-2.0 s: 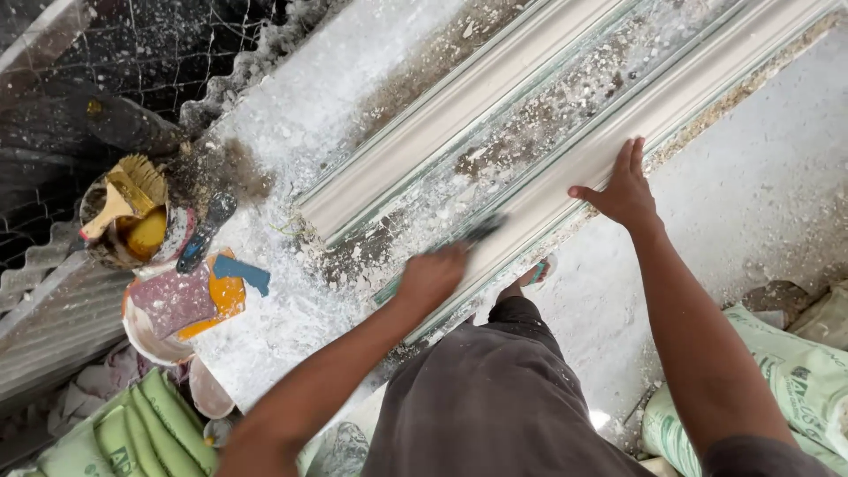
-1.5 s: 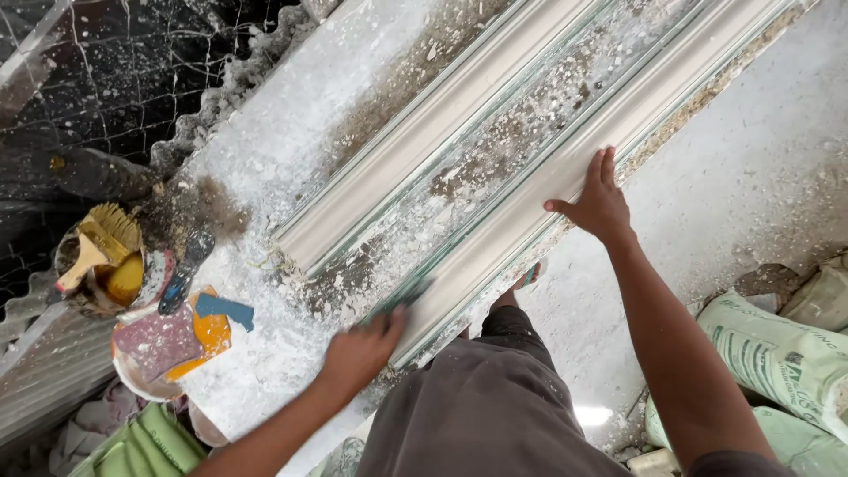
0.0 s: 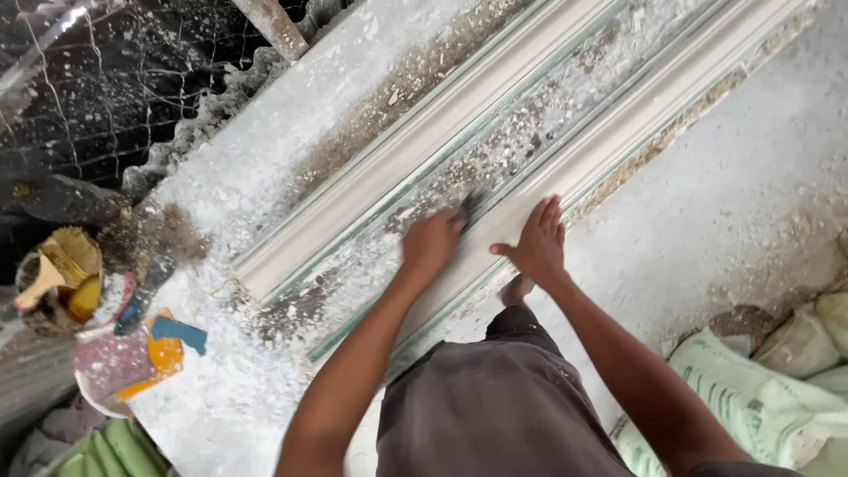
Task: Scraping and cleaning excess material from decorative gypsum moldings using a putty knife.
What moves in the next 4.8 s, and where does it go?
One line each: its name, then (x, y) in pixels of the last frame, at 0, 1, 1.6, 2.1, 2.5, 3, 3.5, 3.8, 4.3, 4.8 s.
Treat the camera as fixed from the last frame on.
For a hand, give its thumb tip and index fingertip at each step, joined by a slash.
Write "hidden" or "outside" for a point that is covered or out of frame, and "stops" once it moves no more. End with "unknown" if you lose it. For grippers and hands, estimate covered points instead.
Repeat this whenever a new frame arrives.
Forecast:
putty knife with dark blade and purple handle: (465, 213) (483, 207) (548, 156) (633, 89) (562, 125) (563, 149) (700, 40) (626, 104) (649, 78) (719, 17)
left hand: (461, 223)/(457, 214) (474, 223)/(477, 214) (529, 174)/(536, 164) (618, 105)/(612, 109) (559, 135)/(542, 140) (551, 169)/(550, 152) (679, 63)/(673, 58) (606, 126)/(611, 107) (631, 98)/(634, 88) (702, 37)/(692, 44)
right hand: (489, 248)/(548, 199) (583, 177)/(640, 123) (581, 175)/(639, 124) (580, 177)/(637, 128) (589, 165)/(644, 118) (743, 40)/outside (739, 55)/outside (737, 54)/outside (738, 53)/outside (733, 57)/outside

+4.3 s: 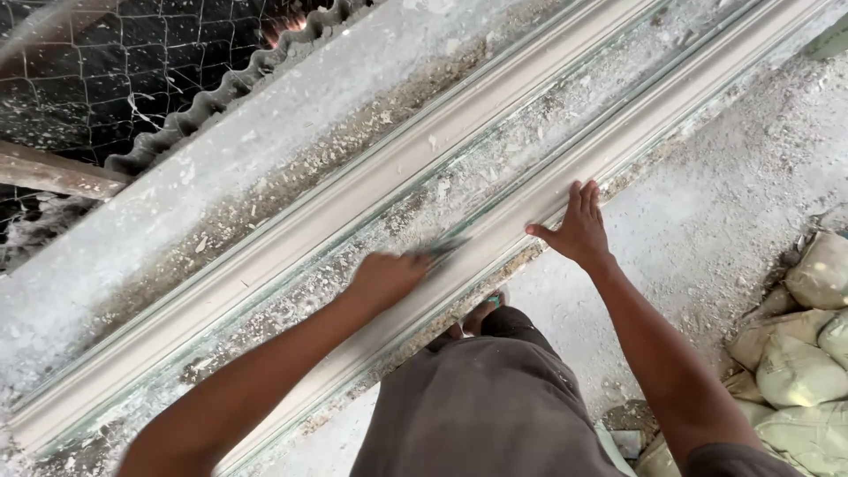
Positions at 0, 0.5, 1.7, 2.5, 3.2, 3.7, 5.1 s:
putty knife with dark blade and purple handle: (435, 253) (503, 200) (436, 237) (533, 187) (532, 170) (668, 75) outside
left hand: (414, 273)/(423, 259) (487, 217)/(483, 219) (431, 251)/(418, 245) (514, 209)/(520, 187) (526, 181)/(511, 187) (653, 93)/(651, 84) outside/(753, 18)
right hand: (525, 231)/(580, 180) (522, 233)/(575, 182) (631, 154)/(677, 104) (642, 145)/(690, 97) (638, 149)/(684, 103) (725, 88)/(737, 66) (747, 62)/(799, 15)

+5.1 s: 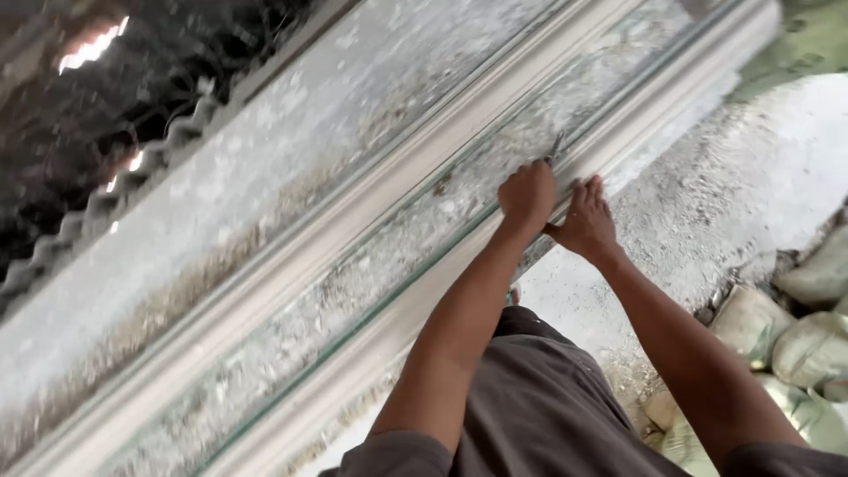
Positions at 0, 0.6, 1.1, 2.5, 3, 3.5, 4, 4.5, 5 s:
putty knife with dark blade and purple handle: (551, 154) (538, 176) (475, 212) (599, 108) (713, 13) outside outside (703, 21) (508, 275)
left hand: (543, 172)/(533, 185) (529, 214)/(524, 201) (473, 228)/(464, 222) (592, 128)/(586, 113) (700, 35)/(693, 32) (748, 5)/outside outside (690, 54)/(693, 28) (525, 283)/(506, 283)
right hand: (534, 227)/(587, 175) (529, 220)/(578, 170) (660, 115)/(703, 66) (693, 80)/(736, 34) (689, 84)/(747, 24) (688, 74)/(744, 18) (690, 76)/(749, 16) (681, 74)/(739, 14) (598, 163)/(586, 152)

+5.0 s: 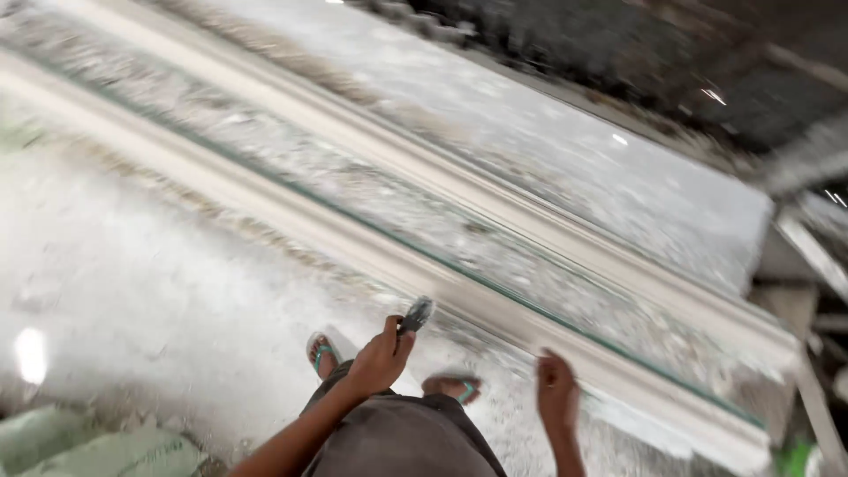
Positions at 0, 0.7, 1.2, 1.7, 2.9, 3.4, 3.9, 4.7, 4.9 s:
putty knife with dark blade and purple handle: (412, 321) (50, 269) outside outside outside outside outside outside outside
left hand: (411, 337)/(404, 323) (48, 263)/(61, 269) outside outside outside outside outside outside outside
right hand: (542, 364)/(547, 350) (72, 306)/(85, 272) outside outside outside outside outside outside outside

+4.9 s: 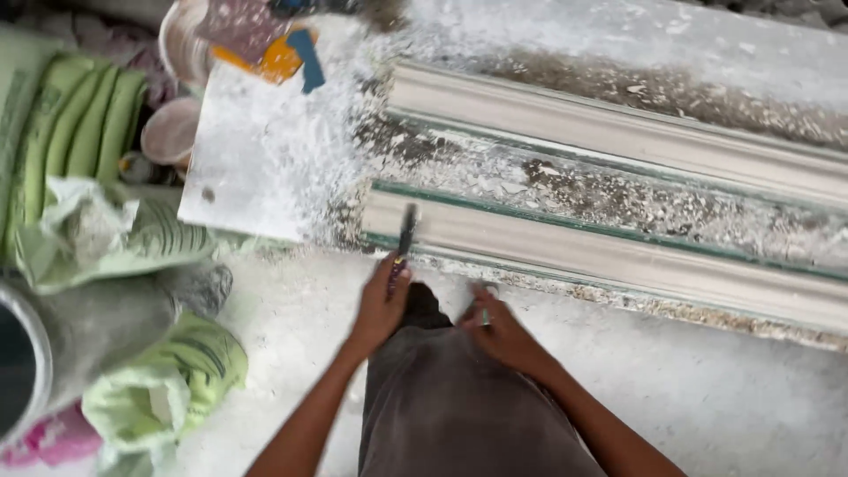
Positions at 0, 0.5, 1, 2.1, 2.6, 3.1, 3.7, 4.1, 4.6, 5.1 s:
putty knife with dark blade and purple handle: (403, 245) (385, 241) (405, 242) (470, 245) (513, 249) (549, 254) (584, 271) (501, 257) (578, 276) (648, 288)
left hand: (406, 273)/(402, 254) (359, 249)/(380, 237) (379, 243)/(399, 236) (457, 240)/(449, 237) (496, 248)/(494, 242) (532, 247)/(522, 245) (558, 269)/(576, 264) (487, 256)/(493, 246) (559, 277)/(569, 266) (627, 289)/(625, 287)
right hand: (469, 321)/(468, 284) (521, 273)/(576, 287) (517, 274)/(572, 285) (512, 272)/(565, 282) (514, 273)/(544, 285) (501, 271)/(524, 286) (660, 323)/(693, 328) (670, 302)/(722, 314) (666, 306)/(666, 311) (657, 315)/(665, 319)

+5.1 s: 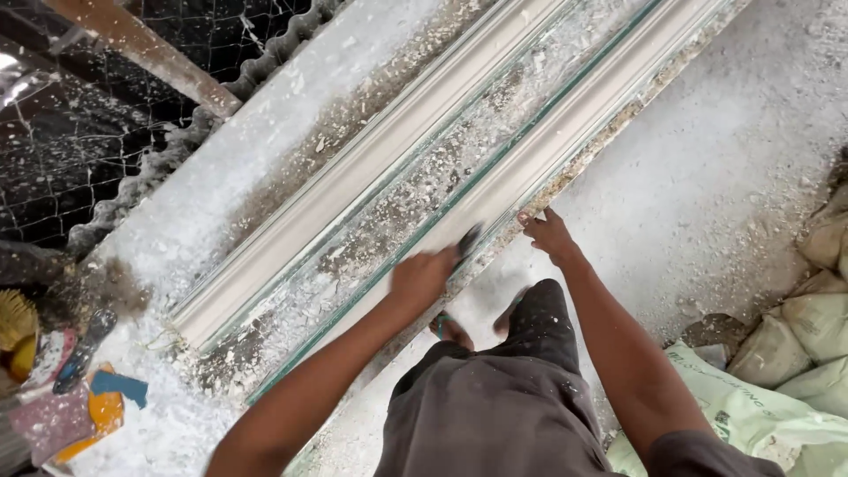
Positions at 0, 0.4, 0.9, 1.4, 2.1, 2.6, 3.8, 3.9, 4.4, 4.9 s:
putty knife with dark blade and purple handle: (464, 246) (529, 180) (486, 242) (565, 163) (570, 156) (638, 82) outside (713, 13) outside outside
left hand: (452, 265)/(453, 262) (517, 191)/(507, 204) (480, 265)/(474, 248) (553, 188)/(555, 167) (558, 178)/(557, 158) (627, 92)/(620, 96) outside (704, 37)/(701, 20) outside outside
right hand: (525, 220)/(540, 209) (523, 221)/(526, 210) (652, 150)/(652, 148) (632, 111)/(667, 72) (630, 114)/(644, 106) (622, 119)/(636, 116) (738, 4)/outside (737, 1)/outside (732, 5)/outside (717, 17)/(753, 8)

